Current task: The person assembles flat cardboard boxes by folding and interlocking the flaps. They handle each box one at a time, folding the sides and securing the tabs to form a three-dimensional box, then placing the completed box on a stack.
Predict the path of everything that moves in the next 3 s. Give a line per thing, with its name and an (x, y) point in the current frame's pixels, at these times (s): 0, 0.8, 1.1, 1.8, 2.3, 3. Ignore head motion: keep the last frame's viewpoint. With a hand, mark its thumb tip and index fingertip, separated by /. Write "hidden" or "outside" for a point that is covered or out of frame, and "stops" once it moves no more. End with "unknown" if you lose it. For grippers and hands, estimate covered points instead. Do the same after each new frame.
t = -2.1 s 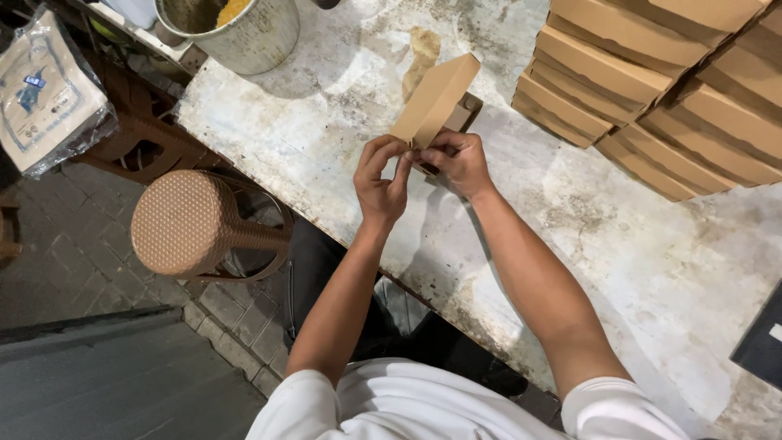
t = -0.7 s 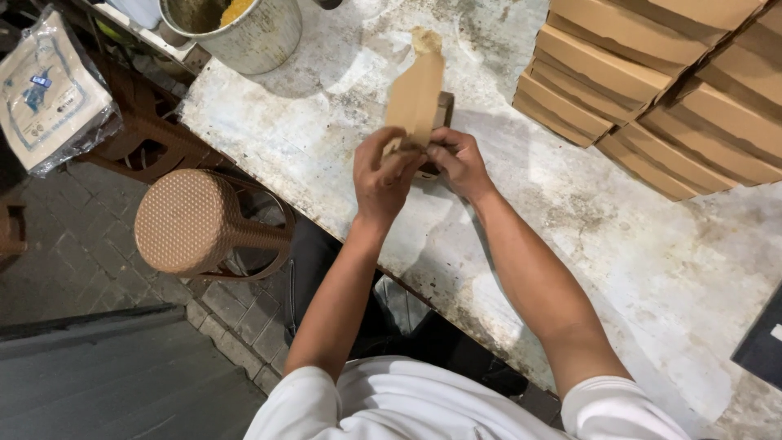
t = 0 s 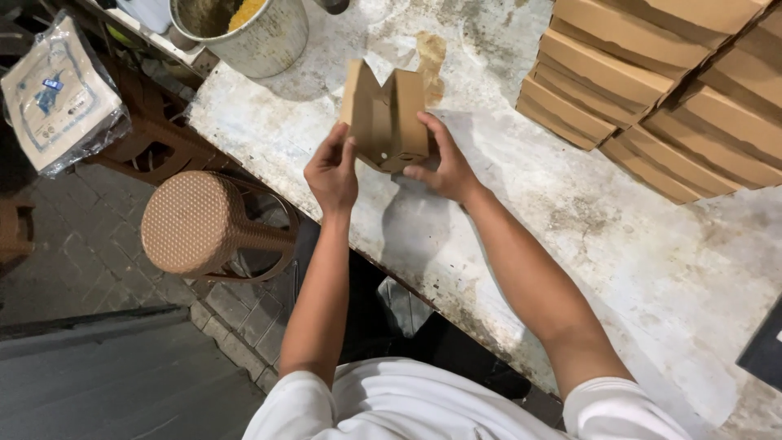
brown cardboard box: (385, 117) (393, 119) (386, 127) outside outside outside
left hand: (352, 140)/(343, 126) (406, 159)/(388, 147) (381, 162)/(349, 131) (392, 37)/outside outside (410, 81)/(412, 54)
right hand: (400, 171)/(419, 114) (418, 159)/(404, 127) (418, 148)/(411, 143) (417, 171)/(411, 170) (419, 172)/(413, 172) (418, 183)/(413, 184)

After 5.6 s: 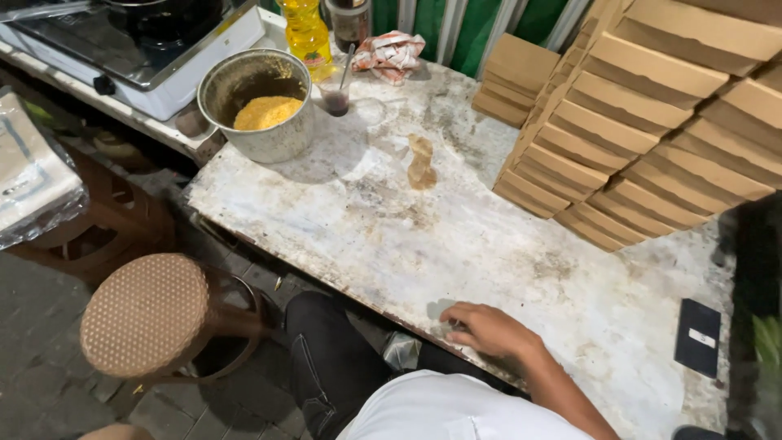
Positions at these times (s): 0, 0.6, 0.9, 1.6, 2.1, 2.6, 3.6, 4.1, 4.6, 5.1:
left hand: outside/(362, 431) (461, 389)/(462, 340) (362, 365)/(368, 336) (409, 300)/(392, 266) (420, 300)/(393, 261) (420, 299)/(394, 263) (417, 299)/(389, 262) (413, 300)/(390, 256) (410, 299)/(388, 259) (409, 275)/(381, 245)
right hand: (448, 336)/(447, 324) (447, 340)/(443, 327) (445, 332)/(441, 325) (448, 294)/(453, 265) (443, 289)/(453, 259) (439, 284)/(454, 255) (436, 286)/(449, 255) (435, 282)/(448, 251) (436, 283)/(437, 254) (438, 280)/(435, 254)

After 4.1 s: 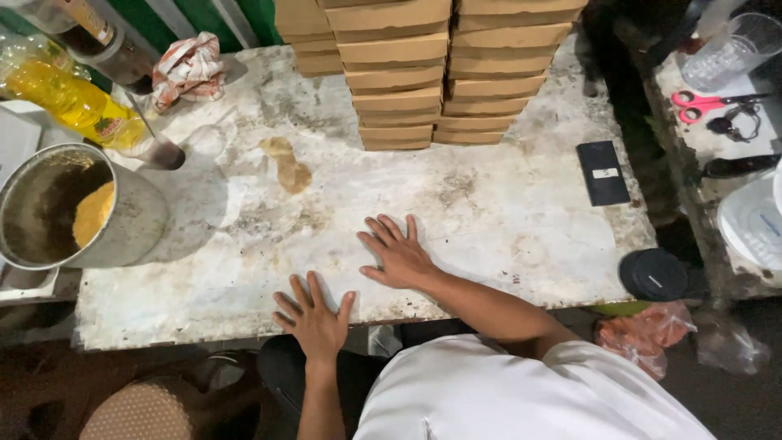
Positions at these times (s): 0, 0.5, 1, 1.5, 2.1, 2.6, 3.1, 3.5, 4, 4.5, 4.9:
left hand: (352, 299)/(308, 274) (352, 297)/(311, 275) (337, 278)/(298, 265) (286, 250)/(253, 248) (283, 248)/(254, 249) stops
right hand: (361, 271)/(359, 234) (362, 272)/(351, 243) (362, 269)/(348, 245) (364, 268)/(350, 247) (359, 268)/(346, 250) (356, 269)/(344, 253) (357, 269)/(343, 254) (355, 270)/(343, 254) (355, 271)/(344, 257) (359, 273)/(346, 256) (361, 264)/(355, 256)

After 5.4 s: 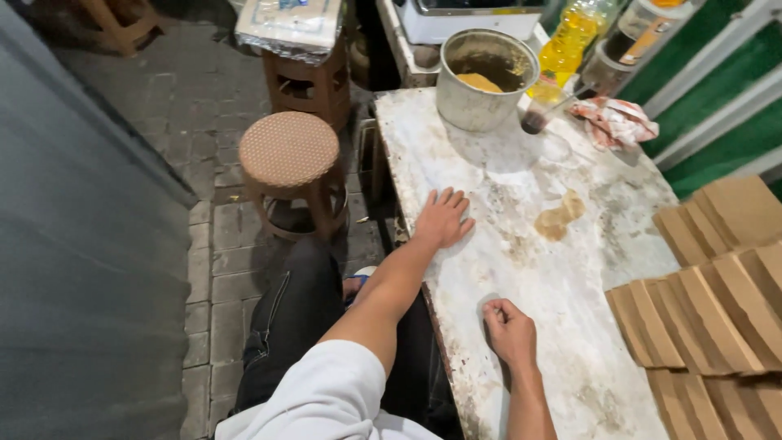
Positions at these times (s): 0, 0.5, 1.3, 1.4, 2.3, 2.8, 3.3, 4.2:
left hand: (473, 221)/(468, 200) (469, 216)/(465, 200) (473, 256)/(474, 231) stops
right hand: (488, 308)/(486, 313) (484, 307)/(485, 315) (491, 291)/(499, 279) (487, 291)/(495, 280) (474, 301)/(473, 295) stops

